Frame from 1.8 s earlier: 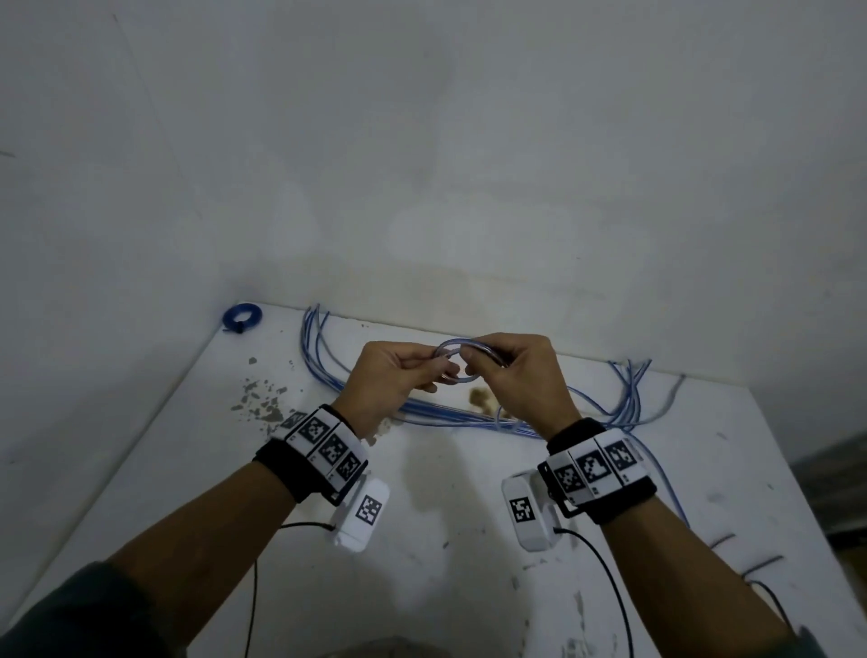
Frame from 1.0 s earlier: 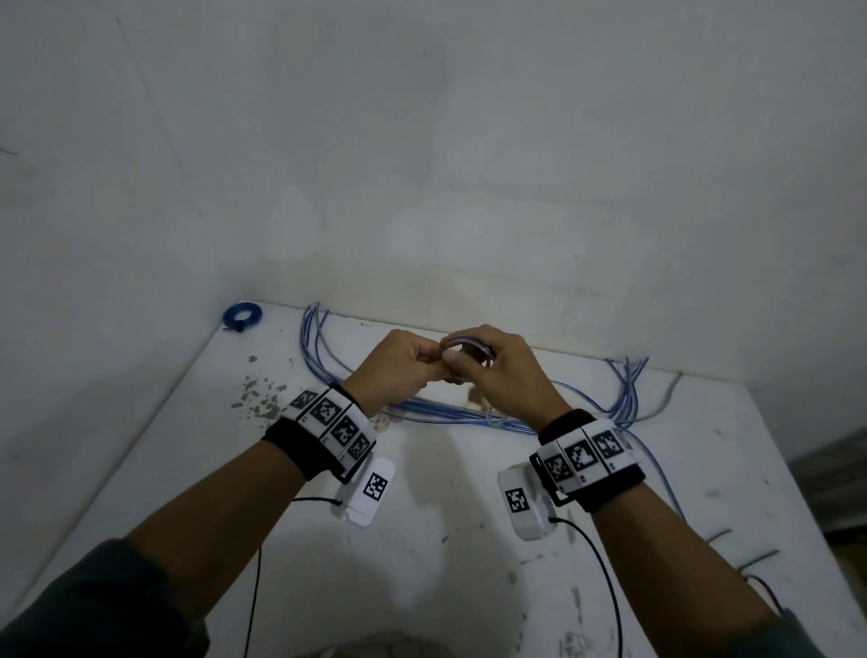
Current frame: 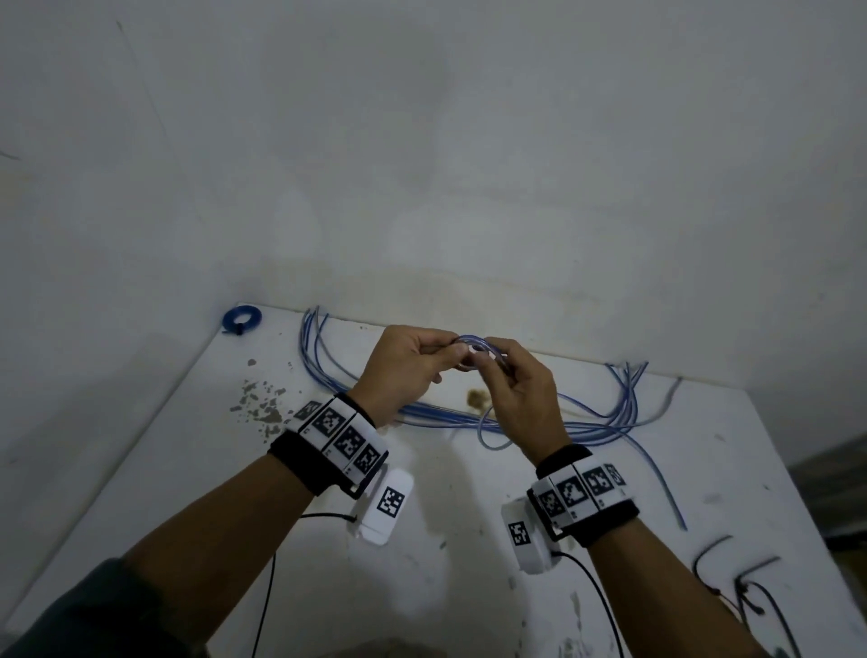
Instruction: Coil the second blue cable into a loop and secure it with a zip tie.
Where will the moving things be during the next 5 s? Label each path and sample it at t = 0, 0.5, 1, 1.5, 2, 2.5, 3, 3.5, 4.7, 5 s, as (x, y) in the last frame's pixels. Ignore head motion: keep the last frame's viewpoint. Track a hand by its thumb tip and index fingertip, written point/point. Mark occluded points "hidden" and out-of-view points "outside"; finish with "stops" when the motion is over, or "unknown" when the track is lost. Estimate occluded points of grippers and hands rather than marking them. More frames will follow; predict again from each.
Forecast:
blue cable: (473, 349) (474, 348) (475, 349) (476, 314) (463, 301) (460, 320) (480, 304) (474, 297) (474, 341) (478, 330)
left hand: (461, 345)/(467, 340) (470, 353)/(458, 353) (472, 344)/(476, 336) (469, 309)/(471, 301) (449, 289)/(450, 281) (445, 329)/(444, 315) (468, 319)/(468, 314) (463, 303)/(475, 297) (460, 340)/(473, 321) (467, 323)/(475, 311)
right hand: (482, 349)/(470, 348) (474, 344)/(466, 351) (493, 335)/(477, 334) (487, 329)/(485, 304) (469, 326)/(458, 313) (472, 321)/(462, 324) (498, 312)/(474, 319) (487, 303)/(468, 307) (475, 326)/(468, 330) (480, 319)/(471, 323)

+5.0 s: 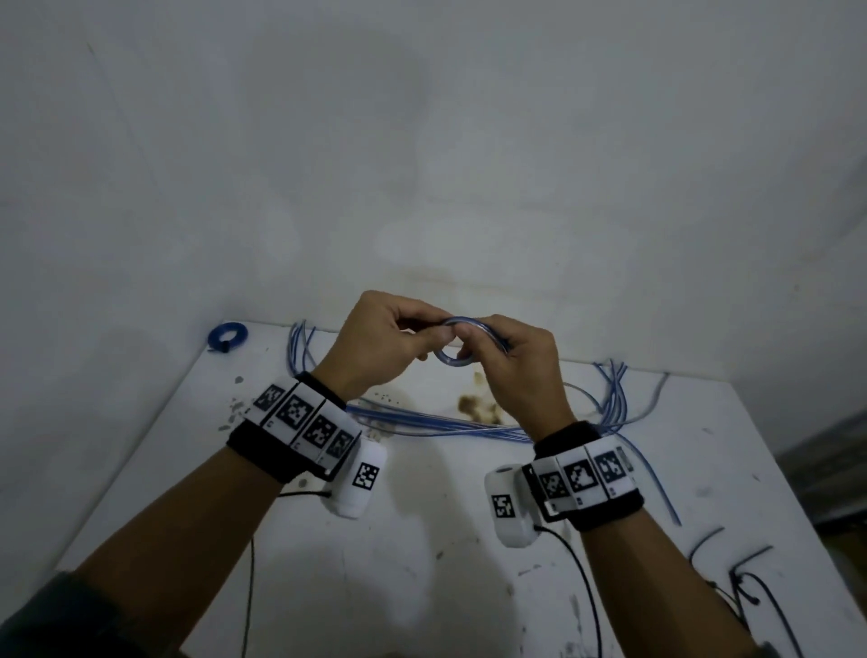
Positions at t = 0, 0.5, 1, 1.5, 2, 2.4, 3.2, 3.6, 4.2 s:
blue cable: (462, 338) (454, 315) (449, 337) (449, 330) (451, 338) (453, 355) (450, 335) (451, 351) (451, 366)
left hand: (450, 331)/(458, 319) (440, 309)/(448, 296) (431, 338)/(437, 324) (433, 333)/(437, 320) (434, 345)/(441, 330) (443, 357)/(448, 340) (439, 343)/(439, 331) (442, 342)/(450, 325) (460, 363)/(465, 347)
right hand: (463, 327)/(455, 332) (472, 333)/(454, 330) (466, 341)/(457, 351) (454, 351)/(450, 344) (453, 356)/(453, 350) (482, 334)/(468, 335) (466, 343)/(450, 343) (456, 345)/(457, 360) (458, 359)/(463, 375)

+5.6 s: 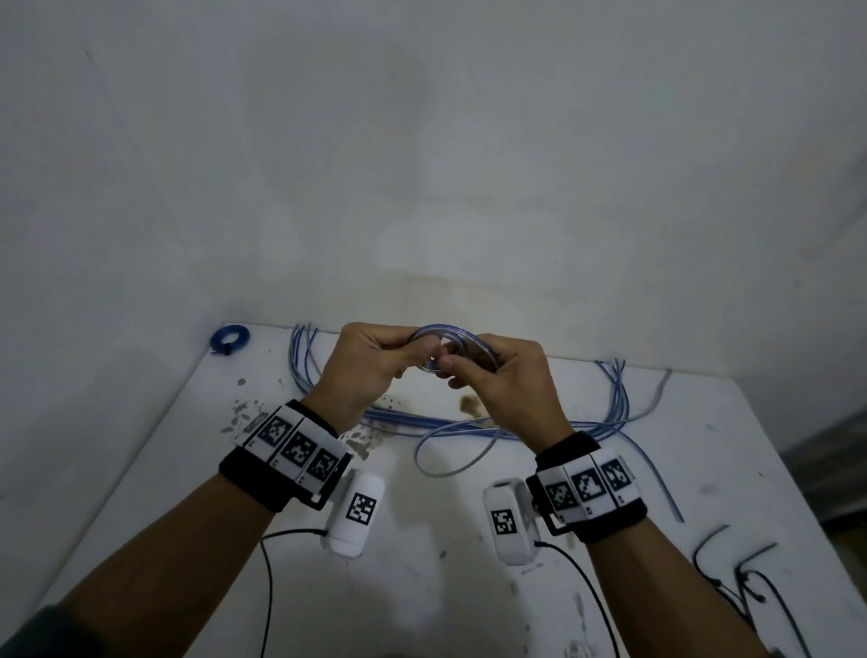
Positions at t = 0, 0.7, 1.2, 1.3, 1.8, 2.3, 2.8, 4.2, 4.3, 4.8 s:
blue cable: (446, 343) (440, 366) (442, 370) (441, 365) (436, 361) (448, 362) (444, 366) (458, 351) (456, 352) (441, 381)
left hand: (433, 338)/(442, 333) (447, 354)/(453, 344) (437, 366)/(445, 358) (433, 362)/(442, 348) (428, 354)/(433, 341) (434, 359)/(442, 348) (438, 363)/(446, 349) (458, 336)/(462, 323) (454, 340)/(457, 328) (441, 379)/(449, 365)
right hand: (445, 359)/(444, 354) (446, 373)/(447, 369) (444, 366)/(447, 362) (452, 350)/(447, 354) (470, 357)/(460, 348) (450, 382)/(461, 375) (455, 380)/(463, 375) (470, 351)/(458, 363) (468, 351)/(460, 364) (448, 374)/(458, 385)

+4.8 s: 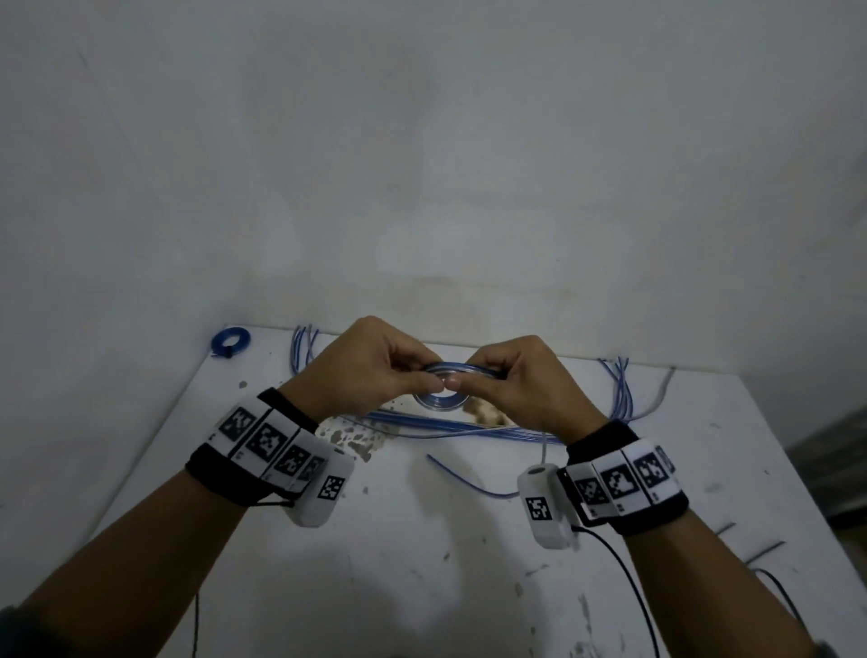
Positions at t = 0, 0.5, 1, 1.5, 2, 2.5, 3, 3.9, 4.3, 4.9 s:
blue cable: (443, 384) (455, 349) (455, 338) (459, 328) (451, 348) (452, 342) (449, 352) (447, 363) (450, 359) (454, 355)
left hand: (442, 382)/(451, 368) (443, 347)/(448, 328) (446, 337)/(452, 325) (449, 337)/(452, 334) (444, 332)/(450, 320) (436, 344)/(438, 328) (440, 365)/(446, 344) (441, 370)/(439, 355) (442, 367)/(442, 355) (434, 334)/(448, 341)
right hand: (449, 377)/(460, 388) (475, 342)/(465, 344) (474, 350)/(496, 382) (468, 332)/(468, 353) (456, 342)/(454, 352) (469, 338)/(484, 364) (467, 347)/(476, 370) (479, 352)/(473, 358) (456, 364)/(469, 375) (461, 340)/(464, 342)

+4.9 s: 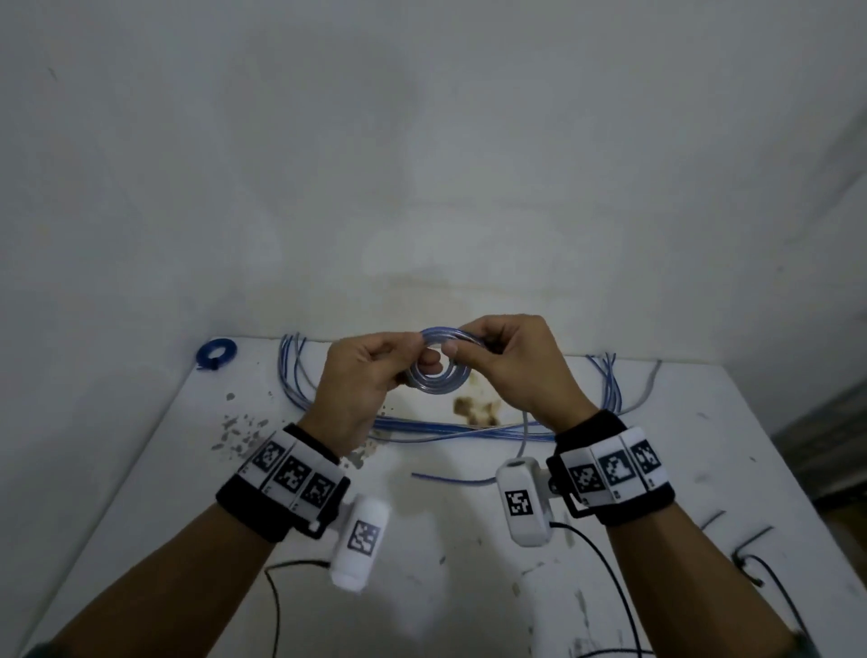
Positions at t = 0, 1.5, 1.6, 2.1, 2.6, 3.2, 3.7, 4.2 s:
blue cable: (439, 360) (435, 360) (438, 358) (436, 373) (428, 352) (414, 377) (408, 372) (420, 353)
left hand: (418, 340)/(432, 346) (426, 344)/(431, 339) (424, 342)/(432, 343) (425, 366)/(433, 352) (412, 339)/(417, 323) (416, 365)/(418, 360) (406, 363)/(410, 353) (409, 343)/(415, 343)
right hand: (446, 345)/(449, 346) (443, 345)/(438, 336) (452, 336)/(444, 329) (443, 346)/(431, 344) (454, 355)/(450, 328) (427, 358)/(412, 347) (462, 345)/(445, 337) (428, 368)/(430, 352)

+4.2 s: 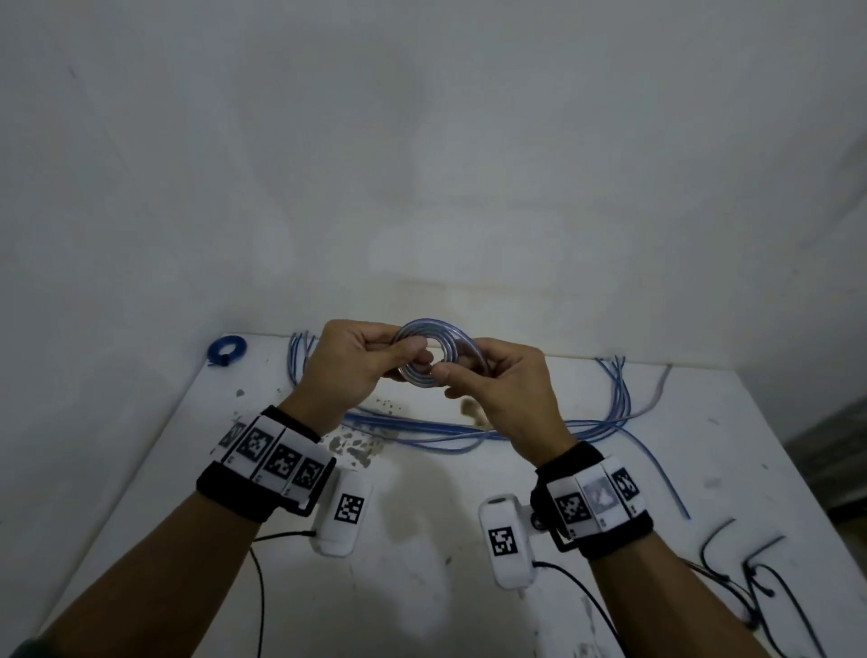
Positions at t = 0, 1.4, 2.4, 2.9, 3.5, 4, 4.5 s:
blue cable: (429, 353) (433, 385) (423, 395) (421, 395) (435, 358) (431, 378) (433, 377)
left hand: (419, 342)/(425, 343) (428, 383)/(429, 374) (421, 385)/(423, 375) (428, 386)/(432, 375) (430, 346)/(434, 327) (421, 378)/(427, 368) (422, 376)/(426, 368)
right hand: (438, 368)/(440, 352) (431, 371)/(427, 363) (505, 357)/(497, 363) (447, 365)/(444, 380) (454, 353)/(444, 349) (438, 359)/(438, 372) (439, 358)/(437, 373)

